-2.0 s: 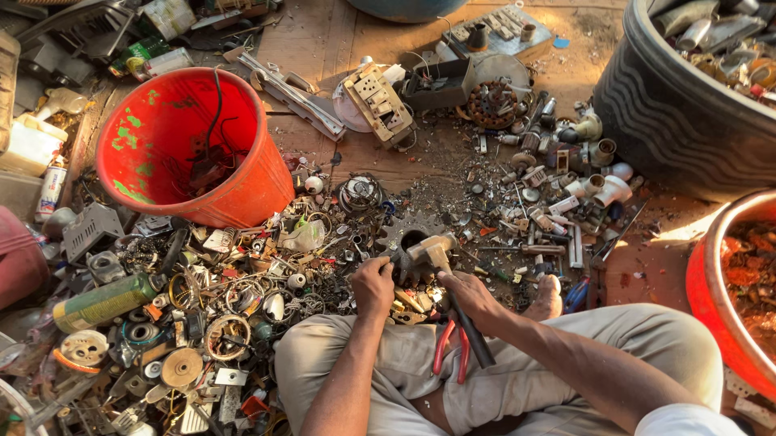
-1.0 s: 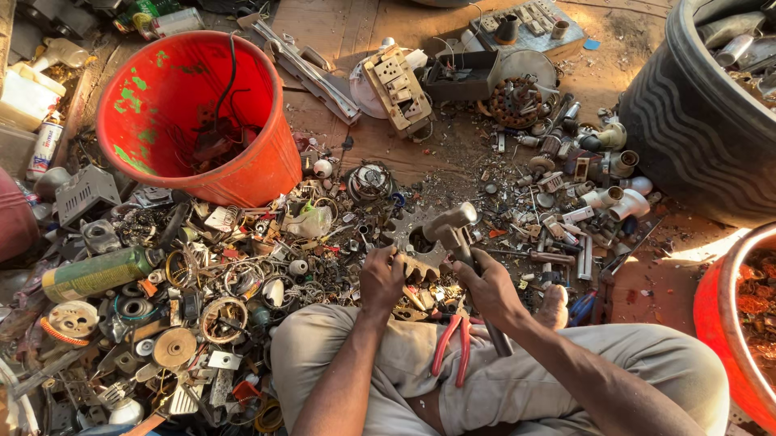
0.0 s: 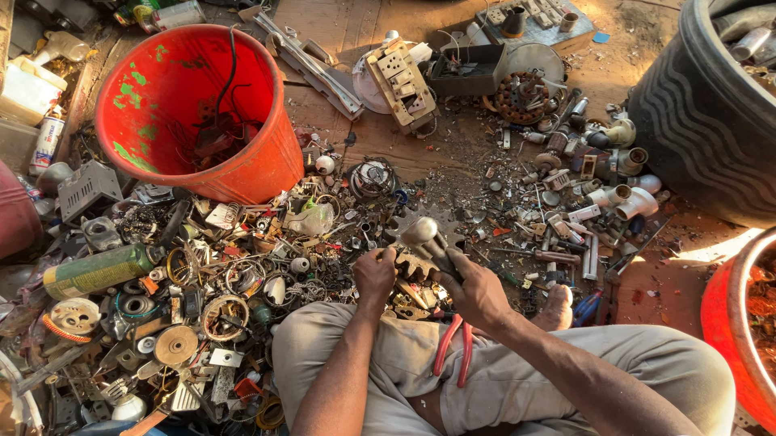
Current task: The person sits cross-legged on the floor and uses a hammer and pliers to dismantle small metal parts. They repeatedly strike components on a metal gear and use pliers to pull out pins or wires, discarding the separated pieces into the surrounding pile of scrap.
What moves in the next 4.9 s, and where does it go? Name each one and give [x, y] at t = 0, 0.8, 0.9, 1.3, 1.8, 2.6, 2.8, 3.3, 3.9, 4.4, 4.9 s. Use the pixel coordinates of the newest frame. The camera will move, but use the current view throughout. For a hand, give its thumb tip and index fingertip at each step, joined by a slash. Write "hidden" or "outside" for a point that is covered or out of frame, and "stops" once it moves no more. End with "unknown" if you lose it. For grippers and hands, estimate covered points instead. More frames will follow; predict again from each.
hammer with dark handle: [446, 264] [467, 256] [472, 258] [475, 273] [477, 274] [448, 268] [450, 256] [452, 262] [462, 282] [467, 278] [466, 275]
small dark metal component: [393, 248] [382, 236] [383, 240] [369, 238] [361, 240] [347, 243] [353, 239] [376, 247] [401, 265] [434, 286] [387, 267]
left hand: [387, 251]/[391, 264] [393, 250]/[391, 239] [395, 252]/[396, 241] [371, 247]/[374, 242] [399, 293]/[398, 292] [352, 245]/[347, 239] [356, 243]/[353, 237] [382, 248]/[380, 241] [400, 257]/[401, 258] [429, 287]/[432, 280] [386, 265]/[395, 267]
right hand: [437, 275]/[447, 253] [457, 256]/[454, 254] [460, 256]/[458, 261] [461, 258]/[464, 270] [464, 263]/[470, 274] [444, 289]/[443, 261] [447, 274]/[450, 257] [447, 273]/[450, 261] [451, 282]/[465, 280] [439, 285]/[434, 285] [469, 299]/[466, 299]

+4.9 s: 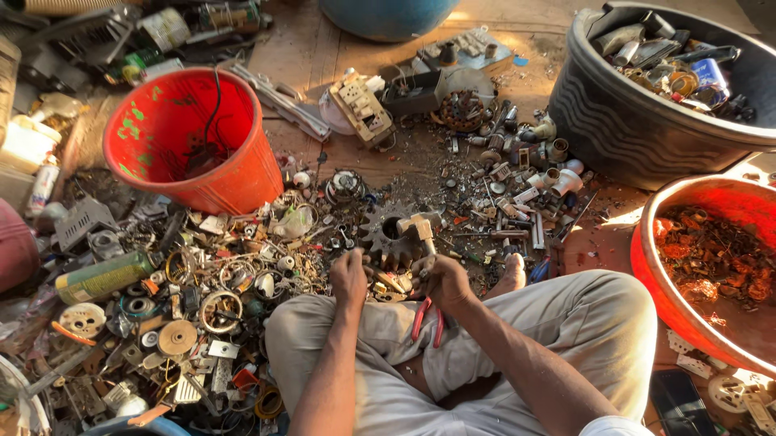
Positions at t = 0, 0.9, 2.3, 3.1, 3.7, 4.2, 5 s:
left hand: [360, 252]/[368, 254] [372, 259]/[380, 244] [356, 255]/[353, 252] [365, 253]/[359, 251] [368, 253]/[363, 252] stops
right hand: [432, 267]/[430, 268] [430, 256]/[404, 269] [517, 214]/[506, 202] [467, 205]/[471, 199] [464, 197]/[460, 195] [468, 185]/[467, 181] [451, 165]/[449, 164]

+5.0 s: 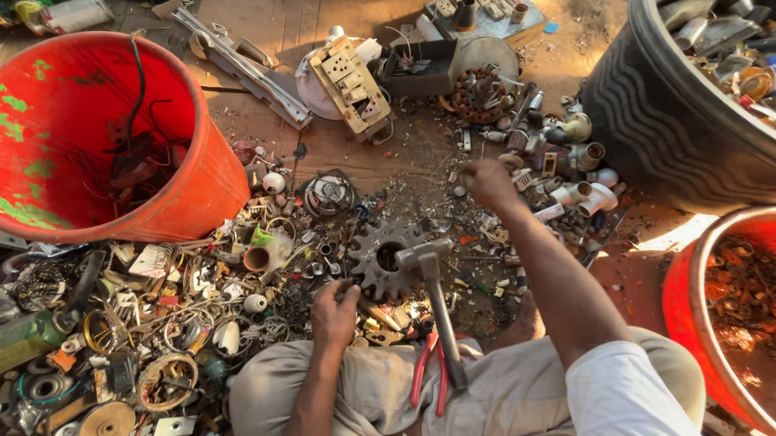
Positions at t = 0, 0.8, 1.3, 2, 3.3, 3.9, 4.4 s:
small flat metal piece: hidden hidden [430, 198] [355, 186] hidden hidden hidden
left hand: [354, 288]/[349, 283] [358, 291]/[351, 289] [356, 285]/[349, 281] [365, 283]/[356, 280] [364, 285]/[361, 284] [371, 281]/[363, 277] [372, 284]/[368, 281]
right hand: [459, 178]/[456, 174] [461, 195]/[463, 193] [439, 199]/[437, 193] [361, 189]/[361, 178] [370, 195]/[373, 197] [383, 188]/[374, 186] [435, 183]/[428, 181]

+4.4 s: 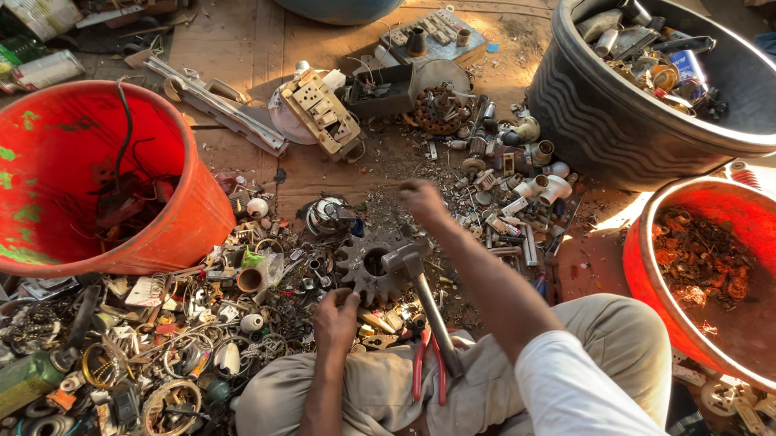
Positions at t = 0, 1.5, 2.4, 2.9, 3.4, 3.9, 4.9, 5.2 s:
right hand: [401, 192]/[395, 191] [429, 199]/[430, 196] [445, 222]/[447, 228] [441, 208]/[441, 211] [454, 194]/[456, 191] [440, 236]/[443, 238] [446, 221]/[448, 235] [462, 212]/[459, 218]

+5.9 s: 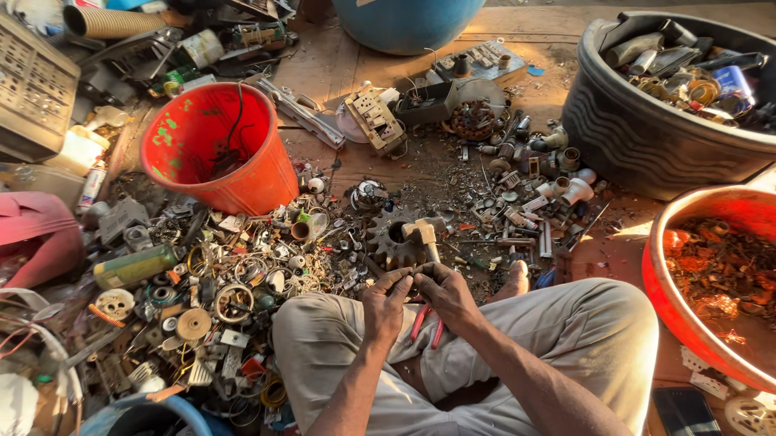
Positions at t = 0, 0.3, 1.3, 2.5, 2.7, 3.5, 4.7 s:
red-handled pliers: [427, 322] [427, 322] [427, 322] [427, 322] [427, 322] [427, 322] [427, 306]
small dark metal component: [410, 275] [413, 279] [429, 278] [402, 285] [398, 285] [437, 261] [372, 254]
left hand: [409, 278]/[410, 270] [408, 283]/[410, 275] [424, 278]/[428, 271] [388, 278]/[394, 273] [385, 279]/[391, 275] [435, 259]/[440, 253] [373, 248]/[376, 248]
right hand: [415, 275]/[413, 278] [418, 278]/[412, 280] [442, 263]/[438, 272] [456, 261]/[434, 259] [438, 289]/[427, 258] [448, 262]/[439, 264] [408, 322]/[431, 330]

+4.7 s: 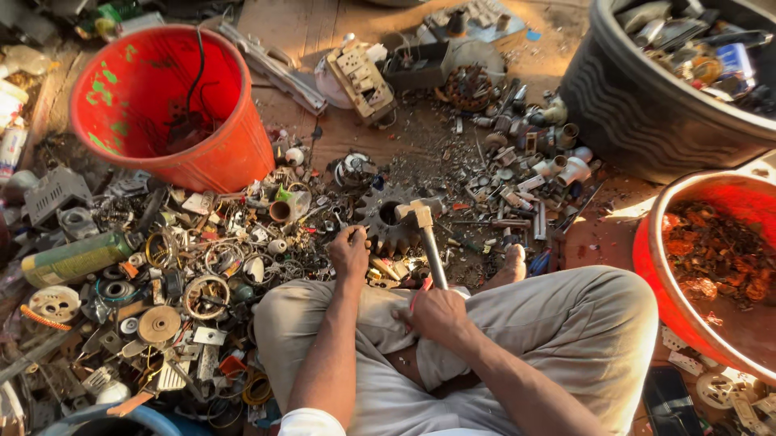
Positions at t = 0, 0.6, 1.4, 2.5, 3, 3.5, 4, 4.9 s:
red-handled pliers: [422, 291] [425, 313] [417, 291] [405, 300] [415, 301] [416, 299] [409, 302] [404, 299]
small dark metal component: [360, 234] [375, 238] [378, 243] [380, 250] [386, 246] stops
left hand: [362, 228]/[364, 227] [366, 235]/[369, 231] [372, 240]/[375, 237] [367, 243]/[383, 244] [374, 240]/[389, 237] [377, 244]/[388, 241] [374, 242]/[389, 241] [380, 247]/[383, 243]
right hand: [403, 310]/[427, 317] [437, 318]/[438, 316] [419, 309]/[417, 292] [410, 318]/[410, 311] [414, 318]/[408, 301] [413, 316]/[412, 302] [412, 319]/[412, 313] [411, 319]/[410, 313]

